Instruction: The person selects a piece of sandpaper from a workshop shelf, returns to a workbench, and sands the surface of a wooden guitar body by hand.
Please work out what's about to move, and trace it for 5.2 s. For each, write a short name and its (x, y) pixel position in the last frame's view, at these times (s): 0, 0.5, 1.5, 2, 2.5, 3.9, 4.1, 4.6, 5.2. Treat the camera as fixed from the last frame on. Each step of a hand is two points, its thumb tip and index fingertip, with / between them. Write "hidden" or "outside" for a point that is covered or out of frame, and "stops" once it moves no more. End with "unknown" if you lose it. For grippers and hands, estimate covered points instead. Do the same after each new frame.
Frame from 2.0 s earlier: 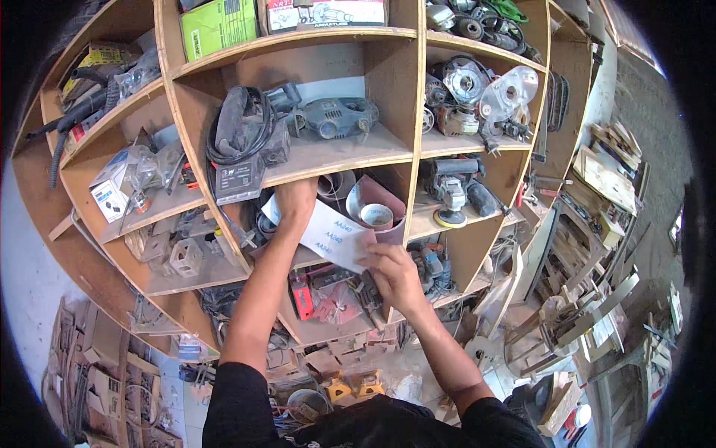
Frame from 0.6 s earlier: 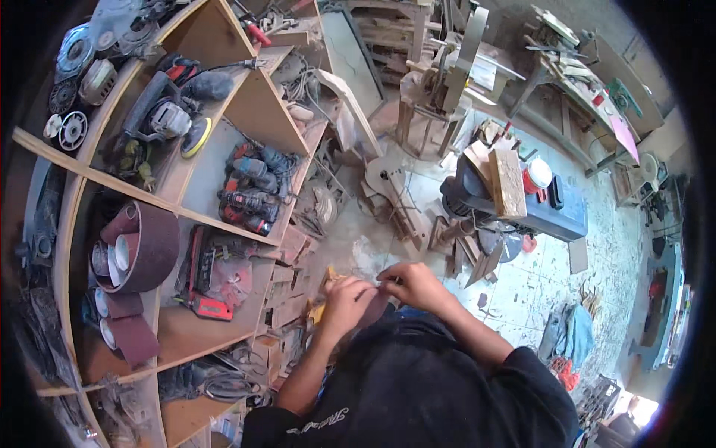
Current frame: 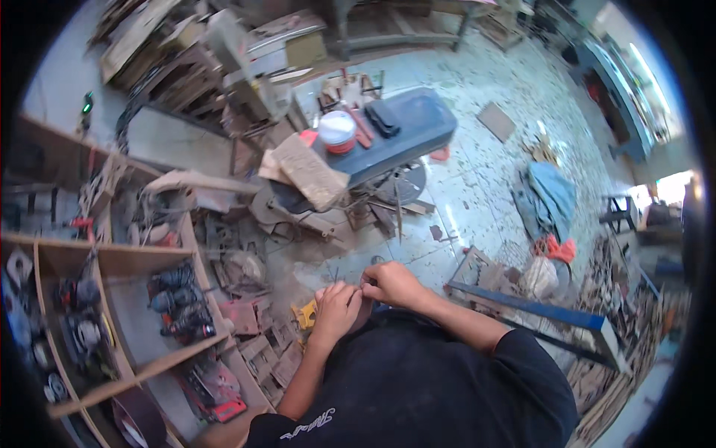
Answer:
large sandpaper sheet with white printed back: (361, 314) (417, 292) (493, 229) (520, 151) (522, 104) (556, 45) (572, 51) (581, 50) (599, 60)
small maroon sandpaper piece: hidden hidden hidden hidden hidden (576, 56) (588, 57) (611, 77) (623, 113)
pale sanding block: hidden hidden (518, 250) (545, 160) hidden hidden hidden (608, 76) (618, 108)
left hand: (359, 295)/(358, 292) (427, 276)/(426, 274) (519, 217)/(511, 215) (539, 136)/(532, 141) (535, 84)/(525, 89) (567, 42)/(565, 44) (583, 49)/(581, 52) (589, 43)/(586, 43) (605, 55)/(605, 56)
right hand: (365, 289)/(367, 284) (433, 273)/(435, 272) (521, 219)/(517, 224) (541, 138)/(538, 143) (531, 86)/(530, 91) (581, 58)/(579, 58) (593, 58)/(591, 59) (617, 81)/(614, 82) (628, 117)/(625, 117)

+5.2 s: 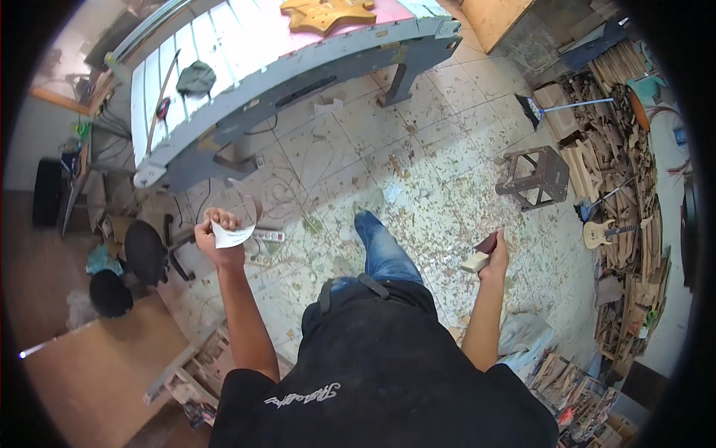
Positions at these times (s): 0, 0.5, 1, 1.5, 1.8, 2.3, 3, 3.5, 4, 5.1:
large sandpaper sheet with white printed back: (236, 227) (243, 70) (218, 50) stops
small maroon sandpaper piece: (487, 243) (451, 113) (359, 21) (319, 3) outside (328, 0) (339, 7) (374, 10) hidden hidden
pale sanding block: (474, 262) (443, 128) (371, 31) (356, 8) (345, 3) (336, 4) (343, 6) (375, 10) (346, 3) (361, 9)
left hand: (205, 218)/(213, 220) (228, 50)/(228, 52) (260, 17)/(253, 17) (319, 3)/(319, 8) outside/(314, 0) (327, 3)/outside (335, 10)/(337, 1) (334, 11)/(322, 3) (331, 8)/(316, 8) (329, 7)/(316, 7)
right hand: (503, 228)/(493, 231) (460, 98)/(453, 103) (366, 7)/(362, 15) outside/(342, 1) outside/(332, 7) outside/(327, 3) outside/(333, 4) (369, 10)/(373, 9) (349, 2)/(348, 0) (370, 7)/(367, 5)

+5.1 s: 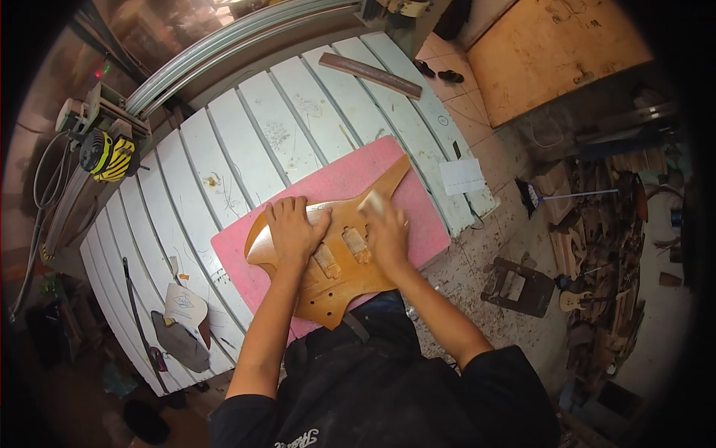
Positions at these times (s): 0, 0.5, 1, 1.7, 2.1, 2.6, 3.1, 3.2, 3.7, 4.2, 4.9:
pale sanding block: (374, 204) (404, 172) (383, 200) (379, 194) (360, 211) (408, 157) (371, 199) (377, 191) (401, 161) (378, 178) (396, 152)
right hand: (388, 201)/(384, 192) (390, 204)/(384, 190) (388, 206)/(384, 195) (387, 195)/(386, 185) (372, 206)/(371, 197) (392, 184)/(390, 177) (383, 196)/(386, 188) (378, 201)/(377, 192) (392, 182)/(391, 173) (383, 182)/(377, 174) (386, 168)/(383, 164)

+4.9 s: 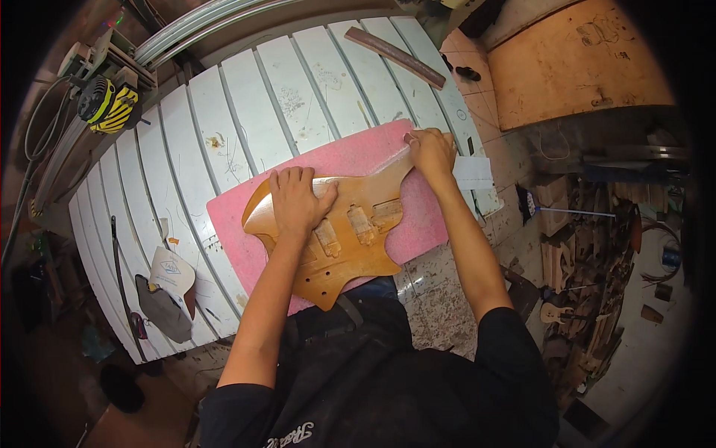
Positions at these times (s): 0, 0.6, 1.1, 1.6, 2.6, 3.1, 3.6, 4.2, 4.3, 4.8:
pale sanding block: (412, 138) (419, 150) (399, 172) (409, 159) (404, 169) (392, 190) (411, 159) (405, 165) (409, 160) (386, 178)
right hand: (399, 152)/(396, 147) (408, 168)/(406, 154) (409, 177)/(407, 166) (393, 182)/(394, 171) (398, 189)/(397, 174) (394, 195)/(393, 182) (400, 187)/(398, 173) (399, 186)/(397, 174) (400, 187)/(396, 175) (393, 183)/(388, 170)

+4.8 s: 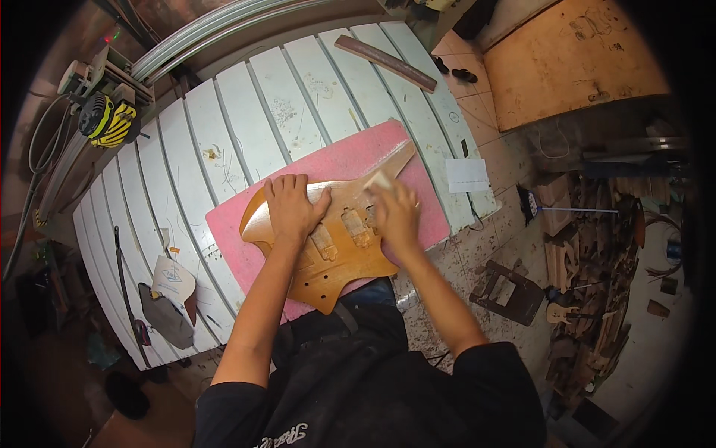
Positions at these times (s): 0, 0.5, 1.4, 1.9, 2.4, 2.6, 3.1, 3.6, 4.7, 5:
small maroon sandpaper piece: hidden hidden hidden hidden hidden hidden (477, 203) (483, 185) (408, 152) (415, 222)
pale sanding block: (379, 184) (409, 141) (354, 197) (412, 146) (389, 169) (409, 138) (474, 215) (486, 193) (417, 158) (426, 224)
wooden guitar body: (327, 232) (327, 232) (327, 232) (327, 232) (327, 232) (327, 232) (327, 232) (327, 232) (313, 225) (311, 214)
left hand: (325, 191)/(304, 180) (325, 191)/(304, 180) (324, 190)/(303, 179) (325, 190)/(303, 180) (324, 191)/(302, 179) (321, 192)/(300, 181) (412, 184)/(369, 153) (400, 181)/(357, 164) (262, 252)/(246, 265) (246, 199)/(221, 215)
right hand: (387, 189)/(382, 176) (395, 171)/(395, 158) (370, 193)/(370, 186) (394, 171)/(394, 167) (384, 181)/(381, 169) (402, 154)/(401, 142) (474, 205)/(477, 198) (483, 188)/(483, 181) (411, 149)/(401, 146) (419, 212)/(406, 209)

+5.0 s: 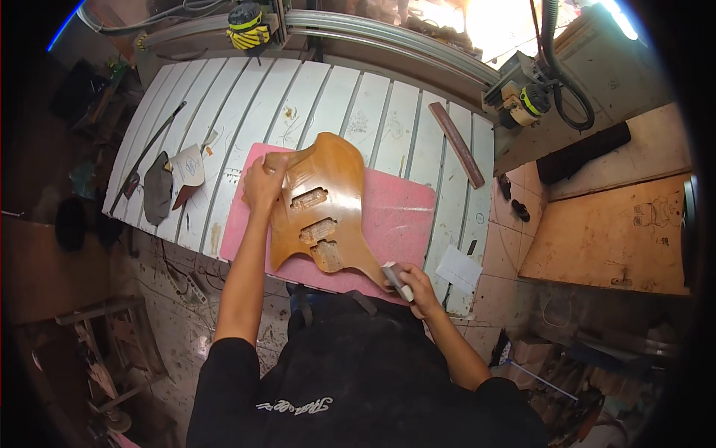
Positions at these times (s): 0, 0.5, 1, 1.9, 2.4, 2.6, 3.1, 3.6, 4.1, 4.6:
pale sanding block: (399, 283) (351, 213) (344, 229) (341, 246) (351, 257) (345, 237) (351, 257) (353, 256) (347, 210) (356, 252)
left hand: (286, 159)/(260, 158) (306, 170)/(276, 156) (307, 169)/(277, 157) (304, 167)/(277, 156) (305, 165)/(276, 155) (304, 167)/(278, 157) (307, 168)/(284, 155) (314, 171)/(294, 155) (319, 175)/(303, 159) (329, 186)/(305, 162)
right hand: (400, 269)/(393, 262) (354, 232)/(346, 219) (351, 247)/(344, 237) (355, 268)/(351, 261) (356, 266)/(350, 262) (357, 260)/(353, 256) (357, 266)/(350, 259) (358, 265)/(354, 260) (359, 245)/(356, 240) (359, 256)/(354, 249)

